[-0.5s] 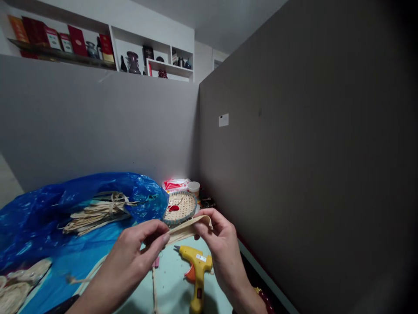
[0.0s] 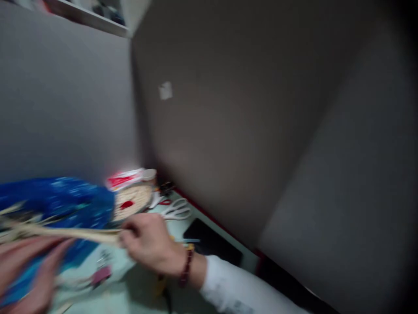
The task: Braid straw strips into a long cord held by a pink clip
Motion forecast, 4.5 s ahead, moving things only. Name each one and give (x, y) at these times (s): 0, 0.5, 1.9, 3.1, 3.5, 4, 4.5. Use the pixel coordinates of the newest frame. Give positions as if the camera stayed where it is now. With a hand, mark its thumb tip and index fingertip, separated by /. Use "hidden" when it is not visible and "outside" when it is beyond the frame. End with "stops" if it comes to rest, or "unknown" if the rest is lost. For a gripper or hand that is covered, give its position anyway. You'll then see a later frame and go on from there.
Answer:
straw strip: (77, 222) (11, 218) (117, 253) (146, 214) (109, 245) (108, 248) (113, 246)

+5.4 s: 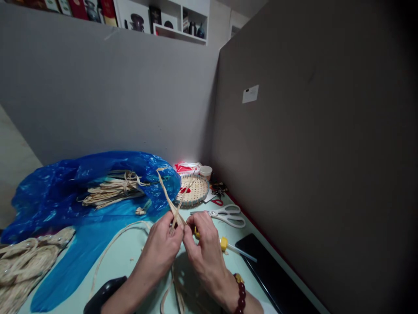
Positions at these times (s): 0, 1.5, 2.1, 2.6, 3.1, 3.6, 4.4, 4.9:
braided straw cord: (138, 224) (138, 224) (137, 250) (149, 238) (147, 239) (144, 242) (139, 241) (143, 238)
straw strip: (181, 223) (216, 198) (252, 223) stops
straw strip: (174, 222) (146, 221) outside (179, 272) (206, 308) outside outside (161, 285)
straw strip: hidden (208, 191) (245, 216) stops
left hand: (186, 222)/(184, 223) (161, 219)/(162, 224) (175, 306)/outside (170, 290)/(166, 301) (172, 295)/(172, 301) (172, 291)/(170, 302) (165, 290)/(160, 313) (161, 286)/(159, 312)
right hand: (190, 226)/(187, 235) (221, 214)/(216, 216) (190, 232)/(181, 245) (183, 291)/(185, 295) (187, 267)/(185, 304) (163, 308)/(161, 304) (164, 295)/(167, 275) (162, 292)/(166, 308)

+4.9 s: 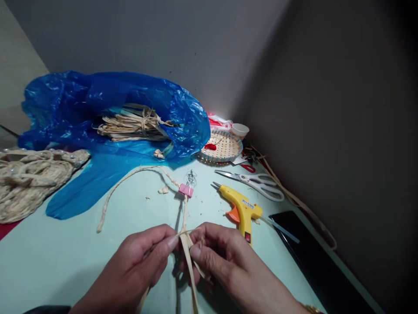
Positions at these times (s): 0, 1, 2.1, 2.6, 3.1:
straw strip: (183, 234) (187, 234) (163, 245) (182, 244) (185, 242)
right hand: (186, 243)/(189, 259) (178, 236)/(190, 252) (191, 236)/(196, 257) unknown

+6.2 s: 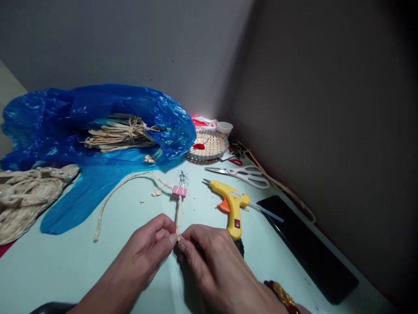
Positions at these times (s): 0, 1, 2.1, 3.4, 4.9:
left hand: (183, 230)/(174, 241) (180, 240)/(172, 253) (174, 242)/(169, 267) (169, 253)/(177, 251) (179, 240)/(171, 260)
right hand: (183, 243)/(183, 261) (170, 277)/(173, 287) (176, 242)/(175, 259) (175, 240)/(169, 247) (184, 269)/(178, 277)

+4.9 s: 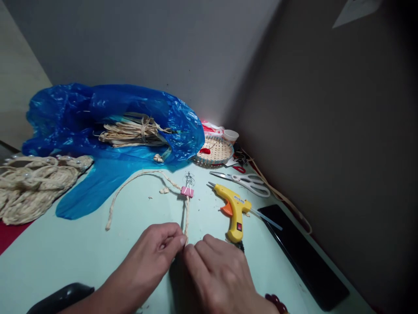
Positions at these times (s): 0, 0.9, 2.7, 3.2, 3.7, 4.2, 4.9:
straw strip: (282, 195) (282, 195) hidden (277, 176) (278, 214) (243, 262) (207, 252)
straw strip: hidden (165, 290) hidden hidden hidden (157, 312) (165, 295)
left hand: (187, 235)/(178, 253) (188, 245)/(183, 259) unknown
right hand: (194, 260)/(186, 268) (185, 252)/(183, 249) unknown

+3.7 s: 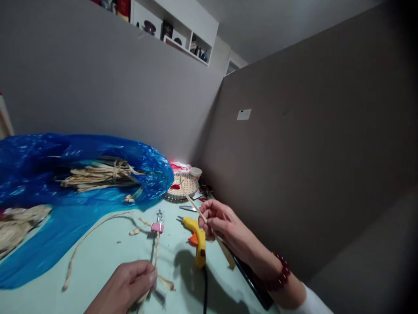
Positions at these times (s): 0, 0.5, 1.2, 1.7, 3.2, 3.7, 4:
straw strip: (212, 229) (192, 270) (175, 275) (167, 275) (163, 273) (218, 247) (219, 275)
left hand: (164, 270)/(148, 292) (159, 271)/(153, 289) (164, 272)/(158, 289) (162, 271)/(163, 283) (161, 276)/(152, 294) (157, 272)/(140, 291) (154, 275)/(139, 301)
right hand: (204, 218)/(202, 213) (187, 255)/(177, 262) (178, 280)/(172, 294) (171, 283)/(178, 303) (162, 278)/(163, 301) (165, 279)/(167, 299) (159, 285)/(162, 300)

